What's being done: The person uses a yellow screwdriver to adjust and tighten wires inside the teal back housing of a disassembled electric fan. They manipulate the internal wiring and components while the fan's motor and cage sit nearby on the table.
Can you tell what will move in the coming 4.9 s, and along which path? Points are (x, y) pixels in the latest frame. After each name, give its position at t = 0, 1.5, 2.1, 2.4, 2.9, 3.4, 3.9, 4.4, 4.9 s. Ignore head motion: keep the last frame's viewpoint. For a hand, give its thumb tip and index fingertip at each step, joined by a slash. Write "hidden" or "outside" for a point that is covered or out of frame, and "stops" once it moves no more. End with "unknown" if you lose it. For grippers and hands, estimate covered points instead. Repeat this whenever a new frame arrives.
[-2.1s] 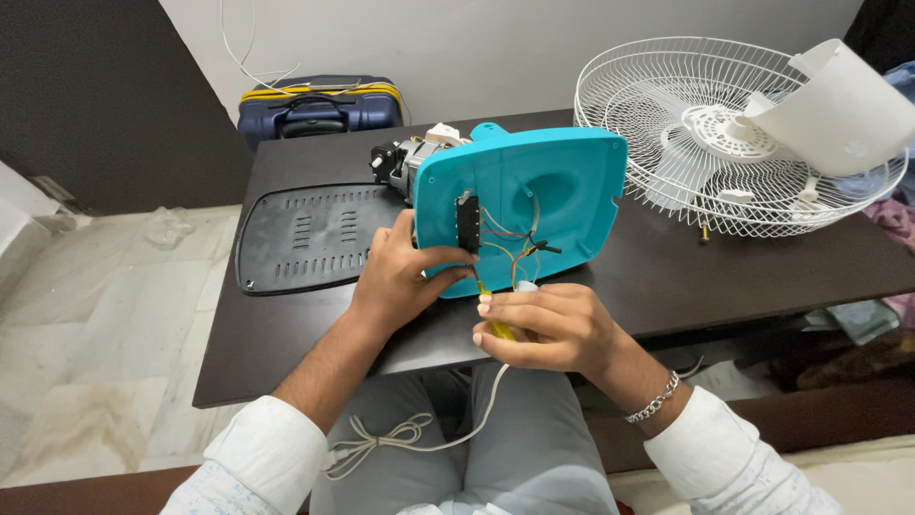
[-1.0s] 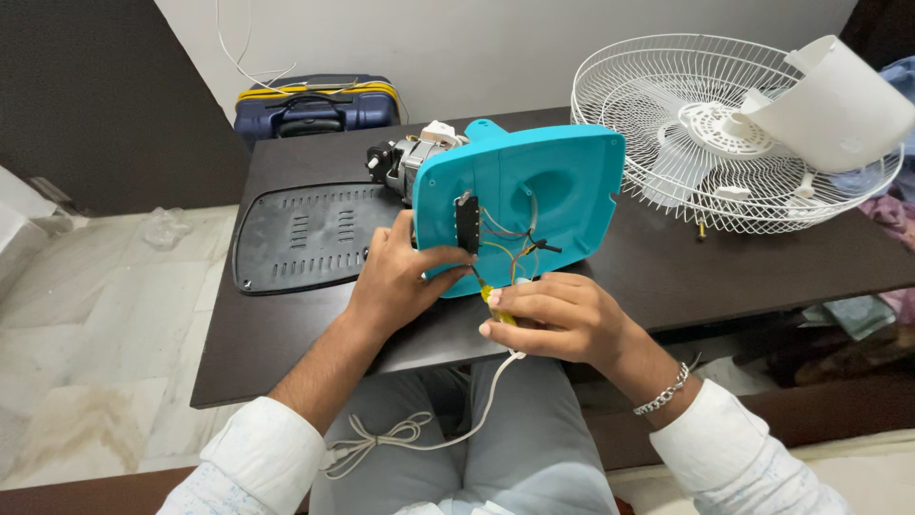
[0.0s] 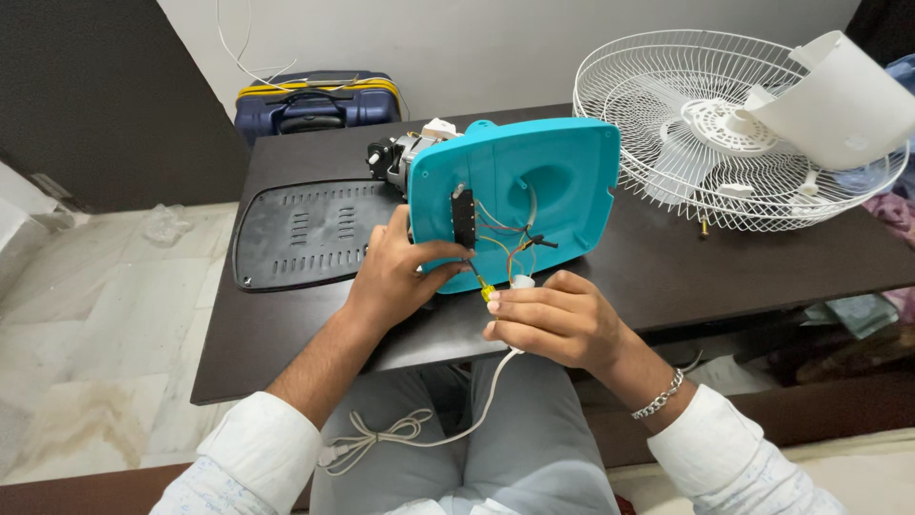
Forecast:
right hand: (486, 329)/(494, 327) (498, 338)/(483, 336) (490, 321)/(473, 327) (495, 340)/(483, 336) (489, 327)/(475, 337) (497, 338)/(479, 339) (500, 318)/(493, 324) (500, 338)/(484, 335) (499, 337)/(483, 338)

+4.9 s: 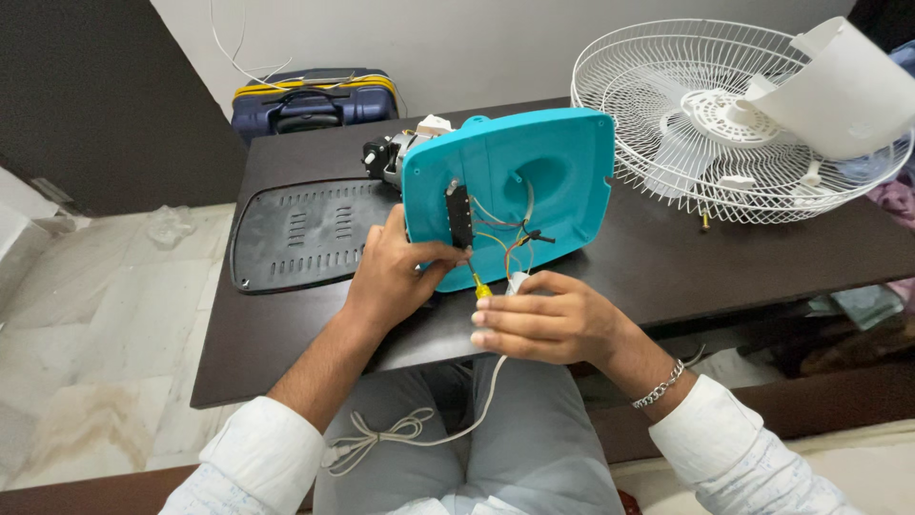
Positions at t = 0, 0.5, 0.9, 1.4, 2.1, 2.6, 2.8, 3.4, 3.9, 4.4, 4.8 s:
yellow screwdriver: (483, 292) (487, 288) (484, 287) (474, 285) (475, 292) (487, 296) (486, 294) (567, 271) (598, 279) (436, 333) (440, 336)
left hand: (457, 266)/(464, 256) (456, 266)/(465, 256) (457, 266)/(464, 255) (454, 263)/(463, 255) (456, 265)/(463, 255) (459, 264)/(462, 253) (462, 261)/(467, 243) (447, 276)/(378, 174) (192, 257)/(135, 213) (239, 277)/(245, 255) (237, 286)/(253, 274)
right hand: (493, 335)/(476, 336) (487, 325)/(494, 320) (495, 332)/(476, 336) (480, 322)/(471, 323) (480, 334)/(476, 339) (482, 331)/(508, 328) (479, 326)/(503, 319) (565, 270)/(580, 248) (587, 292)/(581, 267) (417, 350)/(419, 326) (423, 351)/(429, 329)

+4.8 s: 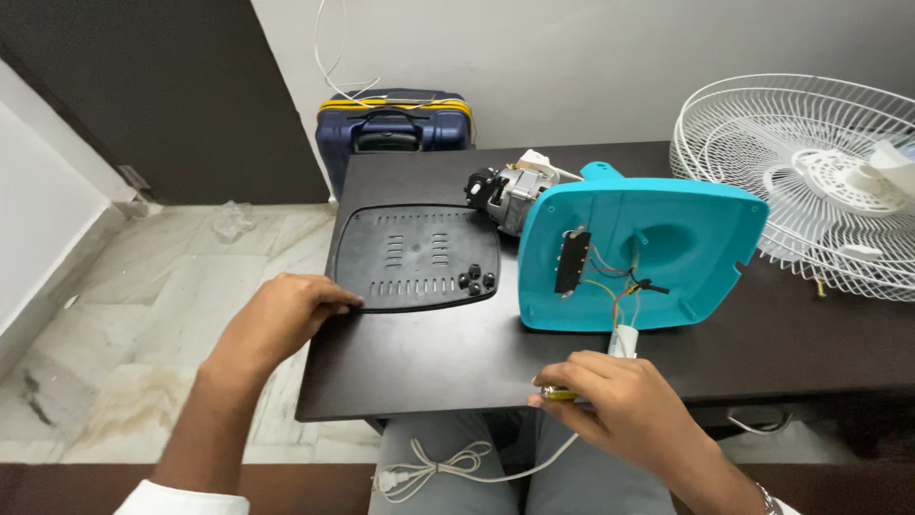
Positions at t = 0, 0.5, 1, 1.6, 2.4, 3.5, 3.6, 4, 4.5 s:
yellow screwdriver: (559, 392) (673, 369) (691, 346) (697, 334) (709, 304) (748, 281) (746, 290) (721, 322) (715, 302)
white cylindrical capacitor: (623, 343) (623, 343) (623, 343) (623, 343) (623, 343) (623, 343) (623, 343) (640, 356) (659, 313)
white power cord with plug: (450, 468) (450, 468) (450, 468) (450, 468) (450, 468) (450, 468) (450, 468) (487, 459) (483, 456)
left hand: (343, 308)/(358, 297) (355, 313)/(358, 300) (350, 301)/(353, 289) (354, 287)/(360, 255) (664, 302)/(666, 266) (655, 352)/(605, 299) (678, 355)/(615, 297) (650, 382)/(632, 294) (642, 336)/(642, 270)
right hand: (539, 405)/(547, 383) (645, 377)/(653, 354) (660, 350)/(668, 331) (666, 335)/(675, 334) (669, 293)/(640, 283) (716, 270)/(706, 253) (714, 283)/(705, 269) (697, 319)/(681, 311) (686, 294)/(679, 291)

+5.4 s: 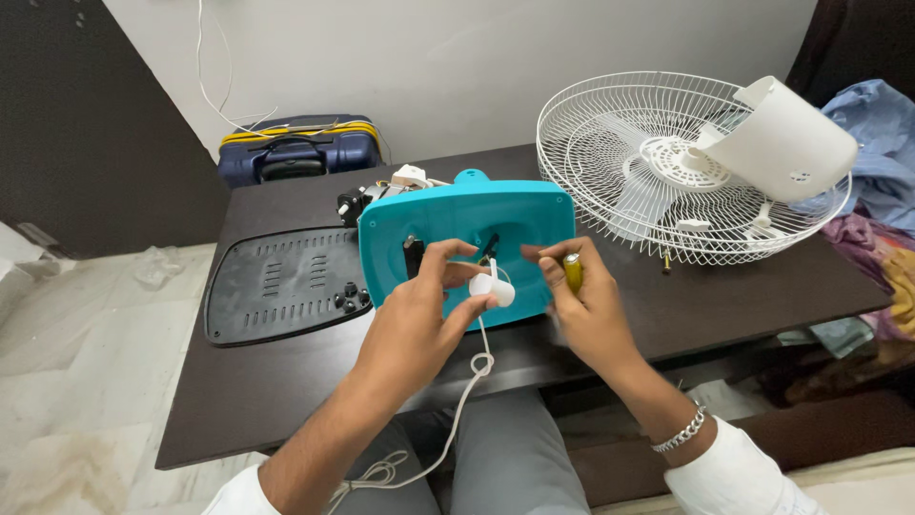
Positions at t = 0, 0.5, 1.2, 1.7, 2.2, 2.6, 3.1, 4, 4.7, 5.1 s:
yellow screwdriver: (573, 272) (548, 329) (593, 284) (569, 308) (573, 401) (580, 416) (699, 269) (549, 293) (534, 270) (544, 276)
white cylindrical capacitor: (492, 290) (508, 297) (559, 250) (522, 287) (482, 337) stops
white power cord with plug: (386, 473) (392, 467) (481, 349) (477, 429) (498, 425) (524, 453) (820, 284) (755, 289) (734, 296) (736, 296)
left hand: (490, 299)/(467, 254) (517, 314)/(475, 273) (485, 366)/(476, 341) (514, 339)/(522, 302) (486, 253)/(482, 221) (487, 253)/(490, 228) (538, 292)/(538, 269) (510, 274)/(512, 249) (474, 246)/(456, 245) (460, 246)/(469, 238)
right hand: (549, 261)/(547, 263) (519, 328)/(518, 321) (562, 277)/(563, 269) (543, 310)/(538, 302) (554, 413)/(541, 405) (557, 438)/(554, 432) (693, 282)/(678, 257) (532, 289)/(528, 268) (526, 267)/(521, 249) (528, 266)/(525, 250)

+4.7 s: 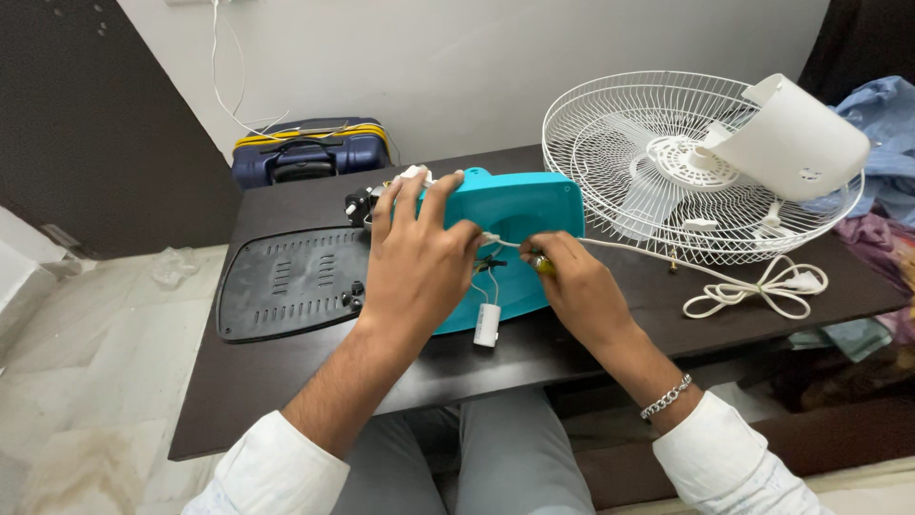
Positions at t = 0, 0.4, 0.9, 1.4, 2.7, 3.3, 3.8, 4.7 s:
yellow screwdriver: (543, 266) (554, 272) (529, 335) (503, 344) (522, 256) (535, 293) (538, 266) (527, 259)
white cylindrical capacitor: (488, 325) (488, 325) (488, 325) (476, 333) (488, 267) (486, 261) (486, 264) (482, 268)
left hand: (485, 241)/(467, 240) (471, 242)/(480, 234) (466, 248)/(479, 236) (467, 247)/(482, 236) (488, 265)/(480, 234) (488, 258)/(477, 240) (485, 258)/(475, 243) (491, 264)/(476, 248)
right hand: (536, 263)/(531, 245) (538, 262)/(535, 246) (505, 365)/(504, 323) (499, 353)/(487, 341) (507, 260)/(510, 247) (500, 293)/(503, 275) (501, 270)/(507, 256) (499, 264)/(499, 248)

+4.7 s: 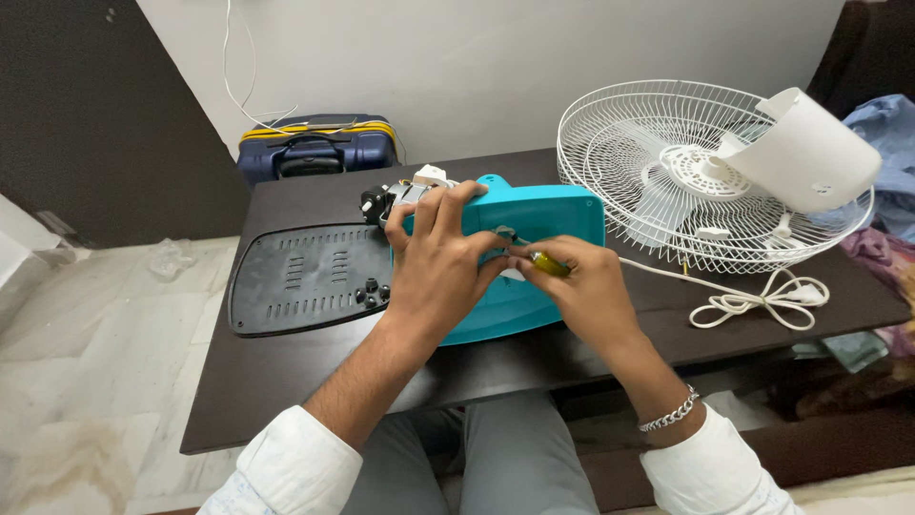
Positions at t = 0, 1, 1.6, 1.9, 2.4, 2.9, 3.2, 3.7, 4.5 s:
yellow screwdriver: (548, 263) (552, 251) (559, 242) (559, 246) (564, 303) (553, 303) (552, 303) (547, 299) (538, 274)
right hand: (519, 267)/(519, 251) (512, 254)/(512, 250) (510, 254)/(537, 252) (512, 251)/(526, 249) (554, 295)/(558, 287) (528, 290)/(547, 288) (533, 296)/(549, 280) (530, 296)/(540, 280) (526, 290)/(551, 273)

